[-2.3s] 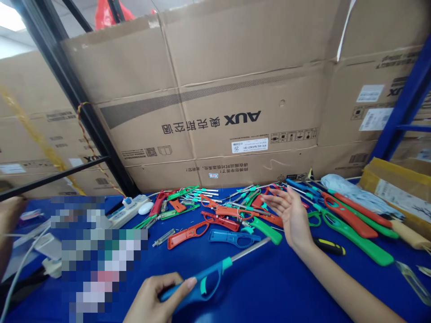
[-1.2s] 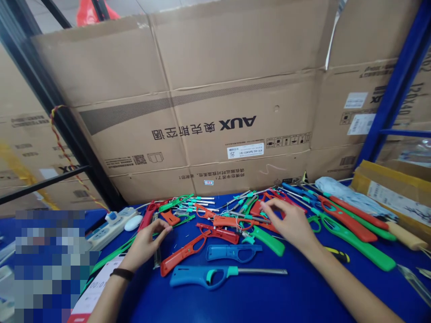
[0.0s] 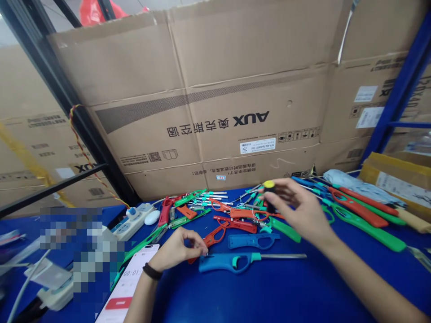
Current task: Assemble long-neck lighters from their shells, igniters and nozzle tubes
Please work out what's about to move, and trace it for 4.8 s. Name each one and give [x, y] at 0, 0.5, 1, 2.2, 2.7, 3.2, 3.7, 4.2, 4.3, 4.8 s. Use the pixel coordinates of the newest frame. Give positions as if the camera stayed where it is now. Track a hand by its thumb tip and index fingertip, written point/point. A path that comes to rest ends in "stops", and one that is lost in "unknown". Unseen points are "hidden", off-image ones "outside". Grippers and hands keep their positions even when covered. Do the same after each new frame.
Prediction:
blue long-neck lighter: [240, 261] [240, 261] [240, 260] [255, 258] stops
black and yellow screwdriver: [270, 197] [235, 220] [237, 220] [241, 224] [241, 223] [242, 223] [242, 223] [241, 223] [241, 224] [238, 226]
left hand: [204, 250]/[207, 255] [196, 258]/[202, 262] [200, 257]/[203, 260] [238, 267]/[238, 254] [239, 266]/[238, 255] [238, 261]/[239, 256] [238, 265]/[238, 256] stops
right hand: [266, 195]/[266, 188] [233, 223]/[235, 214] [234, 223]/[236, 213] [235, 223]/[237, 212] [235, 223]/[238, 212] [239, 221]/[241, 211] [237, 222]/[239, 212] [236, 222]/[239, 213] [237, 222]/[240, 213] [234, 225]/[236, 215]

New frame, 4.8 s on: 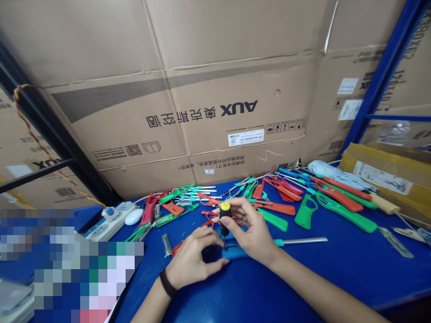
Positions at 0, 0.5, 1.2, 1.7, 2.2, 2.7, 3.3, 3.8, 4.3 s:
blue long-neck lighter: [242, 252] [244, 251] [248, 250] [252, 250] [252, 249] [249, 251] stops
black and yellow screwdriver: [224, 222] [224, 220] [231, 211] [239, 203] [240, 204] [232, 212] [229, 216] stops
left hand: [225, 260]/[225, 250] [225, 260]/[228, 252] [222, 255]/[223, 252] [225, 248]/[227, 251] [226, 251]/[228, 254] [229, 262]/[231, 246] stops
right hand: [220, 220]/[223, 209] [221, 216]/[222, 207] [229, 205]/[232, 200] [242, 194]/[243, 189] [241, 196]/[243, 191] [230, 208]/[233, 201] [226, 212]/[229, 204] stops

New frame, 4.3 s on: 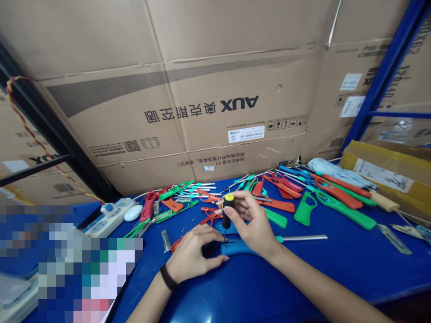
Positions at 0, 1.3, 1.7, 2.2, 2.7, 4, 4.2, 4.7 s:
blue long-neck lighter: [246, 249] [248, 254] [246, 251] [251, 256] [252, 255] [251, 252] stops
left hand: [227, 259]/[230, 245] [236, 264]/[237, 247] [237, 258]/[239, 243] [239, 263]/[241, 247] [238, 262]/[243, 246] [237, 258]/[239, 244] [237, 259]/[241, 240] [236, 258]/[237, 245]
right hand: [224, 210]/[228, 202] [228, 208]/[221, 215] [227, 217]/[228, 205] [232, 204]/[219, 215] [235, 206]/[226, 207] [236, 206]/[229, 205] [231, 207]/[226, 207] [239, 197]/[227, 207]

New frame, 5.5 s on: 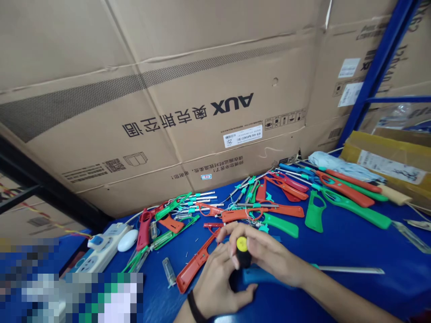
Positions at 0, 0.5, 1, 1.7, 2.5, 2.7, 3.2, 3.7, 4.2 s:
blue long-neck lighter: [264, 277] [263, 278] [268, 273] [261, 270] [265, 266] [265, 267] [257, 271] [255, 269] [253, 266]
black and yellow screwdriver: [243, 253] [247, 253] [247, 238] [251, 238] [235, 250] [244, 250] [246, 245] [246, 249] [238, 254]
left hand: [251, 284]/[252, 263] [251, 284]/[252, 269] [252, 283]/[253, 265] [252, 281]/[251, 264] [249, 280]/[251, 260] [248, 280]/[250, 260] [249, 277]/[251, 256] [247, 276]/[249, 260] [245, 276]/[246, 256]
right hand: [247, 239]/[236, 255] [252, 262]/[241, 246] [252, 213]/[238, 237] [249, 235]/[243, 237] [234, 254]/[231, 246] [228, 252]/[243, 244] [232, 247]/[244, 240] [237, 254]/[239, 242] [227, 257]/[233, 247]

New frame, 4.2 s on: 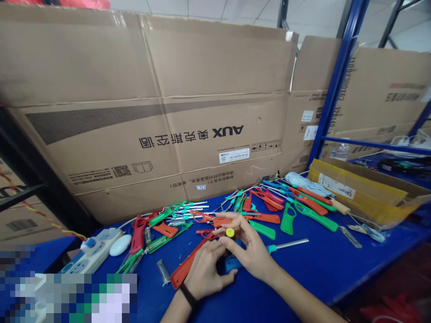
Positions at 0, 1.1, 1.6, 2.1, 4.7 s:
blue long-neck lighter: [239, 263] hidden hidden [101, 271] [120, 255]
black and yellow screwdriver: [230, 239] [316, 225] [319, 244] [317, 240] [304, 230]
green lighter shell half: [263, 230] [263, 230] [263, 230] [263, 230] [240, 248]
green lighter shell half: [129, 263] [129, 263] [129, 263] [129, 263] [251, 271]
right hand: [223, 240]/[226, 235] [325, 193]/[316, 213] [312, 213]/[319, 232] [311, 239]/[314, 235] [245, 246]/[242, 240]

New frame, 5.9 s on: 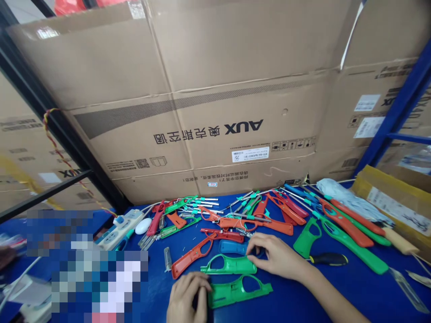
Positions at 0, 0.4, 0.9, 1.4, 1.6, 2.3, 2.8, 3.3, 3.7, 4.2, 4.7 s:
metal nozzle tube with wired igniter: hidden hidden hidden [190, 203] [187, 195] [237, 242] [242, 238] [233, 255] [240, 270] [282, 281] [283, 278]
left hand: [198, 279]/[204, 287] [184, 225]/[188, 225] [198, 216]/[197, 209] [195, 205]/[191, 208] [191, 194]/[189, 202] [225, 225]/[247, 253] [211, 251]/[229, 267] [226, 262]/[228, 279] [233, 270]/[233, 291] [221, 286]/[225, 278] [231, 302]/[233, 286]
right hand: [251, 257]/[249, 258] [250, 253]/[248, 258] [250, 249]/[249, 254] [251, 249]/[250, 253] [251, 250]/[250, 254] [234, 233]/[228, 237] [244, 226]/[234, 234] [238, 241]/[231, 228] [235, 288]/[220, 269] [264, 278]/[261, 283] [266, 275]/[265, 280]

